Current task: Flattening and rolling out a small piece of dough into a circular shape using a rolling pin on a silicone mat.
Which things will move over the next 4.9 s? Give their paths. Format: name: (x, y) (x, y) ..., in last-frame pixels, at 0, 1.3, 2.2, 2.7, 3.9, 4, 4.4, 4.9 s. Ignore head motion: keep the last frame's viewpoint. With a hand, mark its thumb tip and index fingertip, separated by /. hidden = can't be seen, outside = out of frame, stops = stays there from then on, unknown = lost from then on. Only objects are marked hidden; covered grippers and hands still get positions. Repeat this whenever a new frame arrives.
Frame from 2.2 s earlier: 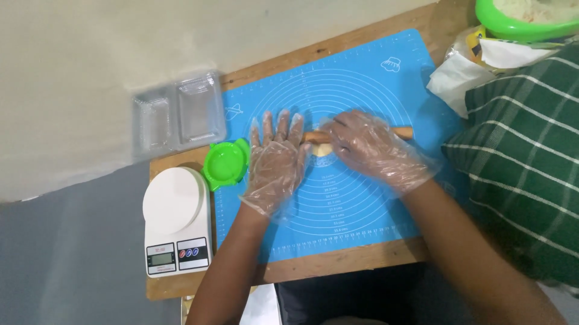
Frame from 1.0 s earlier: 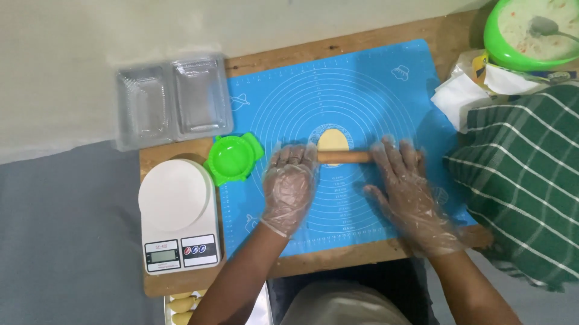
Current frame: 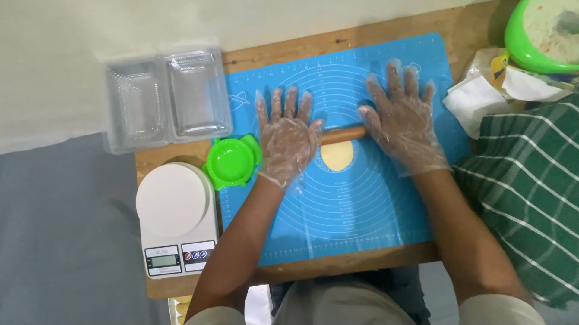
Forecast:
wooden rolling pin: (344, 135) (354, 169) (346, 123) (345, 132) (354, 187) (351, 191) (419, 119) (429, 125)
left hand: (323, 120)/(308, 92) (313, 184)/(312, 165) (322, 105)/(311, 93) (318, 144)/(311, 122) (321, 192)/(327, 181) (310, 177)/(311, 159) (336, 142)/(335, 118) (339, 142)/(338, 141)
right hand: (364, 108)/(369, 80) (378, 180)/(386, 150) (366, 83)/(379, 55) (361, 92)/(374, 60) (383, 201)/(373, 176) (381, 200)/(374, 179) (439, 162)/(443, 141) (350, 177)/(367, 148)

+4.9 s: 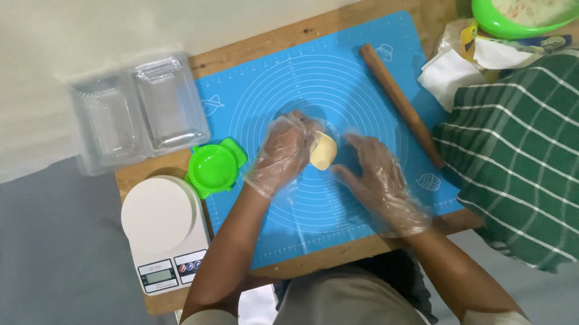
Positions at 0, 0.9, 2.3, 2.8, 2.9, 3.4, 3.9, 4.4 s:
wooden rolling pin: (404, 107) (395, 105) (323, 129) (328, 133) (327, 134) (331, 141) (337, 156) (333, 145)
left hand: (317, 135)/(316, 135) (308, 169)/(308, 150) (291, 109)/(278, 82) (305, 133)/(292, 99) (305, 140)/(294, 104) (305, 154)/(305, 124) (301, 166)/(297, 140) (300, 153)/(294, 125)
right hand: (333, 168)/(347, 138) (387, 128)/(389, 111) (342, 108)/(344, 69) (346, 118)/(349, 81) (347, 123)/(349, 84) (349, 140)/(356, 101) (356, 179)/(366, 137) (357, 148)/(363, 121)

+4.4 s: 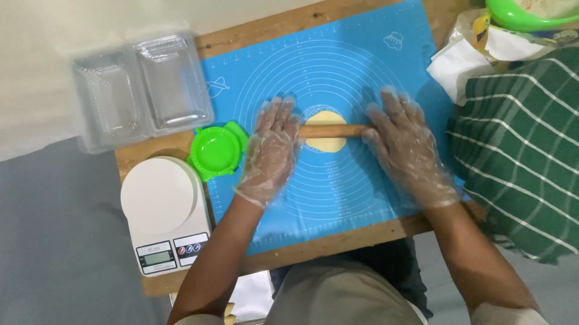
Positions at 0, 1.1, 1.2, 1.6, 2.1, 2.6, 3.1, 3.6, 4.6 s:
wooden rolling pin: (339, 131) (344, 135) (345, 137) (345, 140) (344, 123) (347, 139) (344, 160) (335, 132) (334, 135)
left hand: (306, 138)/(300, 110) (306, 164)/(312, 142) (307, 170)/(315, 150) (306, 161)/(311, 143) (316, 130)/(310, 102) (311, 139)/(318, 113) (299, 159)/(305, 142) (300, 132)/(281, 107) (301, 149)/(287, 118)
right hand: (365, 133)/(372, 107) (367, 135)/(368, 99) (370, 141)/(369, 108) (375, 142)/(376, 124) (365, 115)/(371, 90) (366, 162)/(383, 120) (374, 169)/(373, 147) (356, 126)/(354, 101) (356, 130)/(357, 100)

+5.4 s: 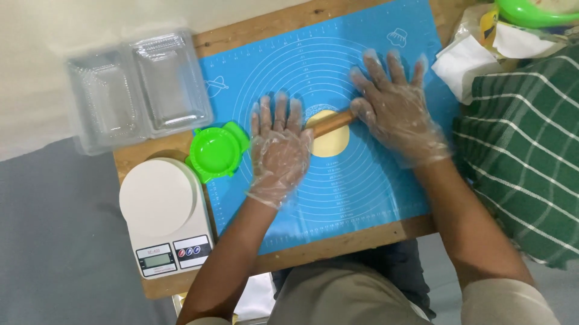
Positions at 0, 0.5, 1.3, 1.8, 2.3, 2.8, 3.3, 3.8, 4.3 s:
wooden rolling pin: (337, 121) (341, 123) (345, 152) (338, 147) (331, 124) (334, 140) (338, 148) (334, 121) (333, 115)
left hand: (311, 131)/(295, 100) (318, 134)/(320, 102) (302, 163)/(310, 137) (299, 160)/(300, 139) (296, 109)/(282, 79) (305, 158)/(290, 130) (304, 170)/(305, 153) (312, 132)/(293, 102) (317, 132)/(311, 100)
right hand: (355, 103)/(353, 75) (363, 118)/(369, 79) (364, 190)/(377, 145) (374, 148)/(369, 128) (354, 101)/(356, 70) (354, 131)/(351, 100) (366, 140)/(360, 123) (352, 97)/(343, 64) (346, 88)/(338, 55)

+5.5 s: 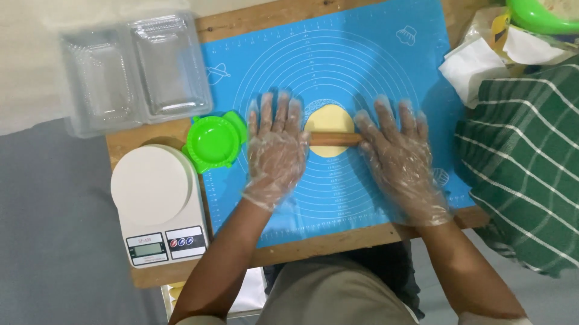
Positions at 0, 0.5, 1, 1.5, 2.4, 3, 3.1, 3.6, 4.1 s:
wooden rolling pin: (337, 139) (339, 121) (338, 127) (341, 135) (325, 105) (337, 116) (338, 118) (341, 133) (337, 145)
left hand: (306, 132)/(295, 100) (320, 80)/(314, 42) (319, 92)/(315, 56) (314, 151)/(308, 120) (305, 123)/(302, 90) (315, 128)/(319, 98) (309, 133)/(319, 102) (308, 136)/(321, 111) (301, 140)/(314, 118)
right hand: (363, 144)/(361, 117) (367, 121)/(376, 95) (361, 137)/(370, 104) (377, 141)/(377, 116) (332, 65)/(326, 41) (359, 110)/(366, 72) (359, 116)/(366, 79) (361, 167)/(378, 124) (352, 195)/(368, 159)

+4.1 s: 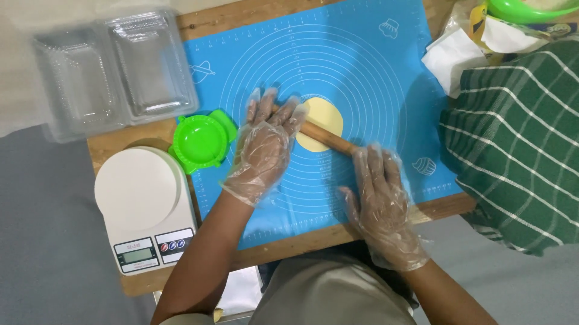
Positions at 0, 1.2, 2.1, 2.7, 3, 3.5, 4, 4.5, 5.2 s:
wooden rolling pin: (326, 137) (332, 115) (330, 133) (329, 137) (330, 148) (332, 119) (332, 138) (329, 158) (405, 79)
left hand: (289, 134)/(302, 111) (312, 93)/(316, 62) (274, 154)/(279, 120) (287, 150)/(279, 119) (279, 163)/(283, 146) (288, 132)/(289, 117) (294, 143)/(296, 118) (287, 152)/(292, 130) (311, 108)/(319, 82)
right hand: (343, 186)/(357, 149) (351, 143)/(371, 108) (349, 168)/(350, 131) (352, 142)/(350, 110) (368, 154)/(351, 131) (357, 124)/(358, 101) (353, 168)/(367, 123) (355, 171)/(353, 153) (428, 112)/(427, 89)

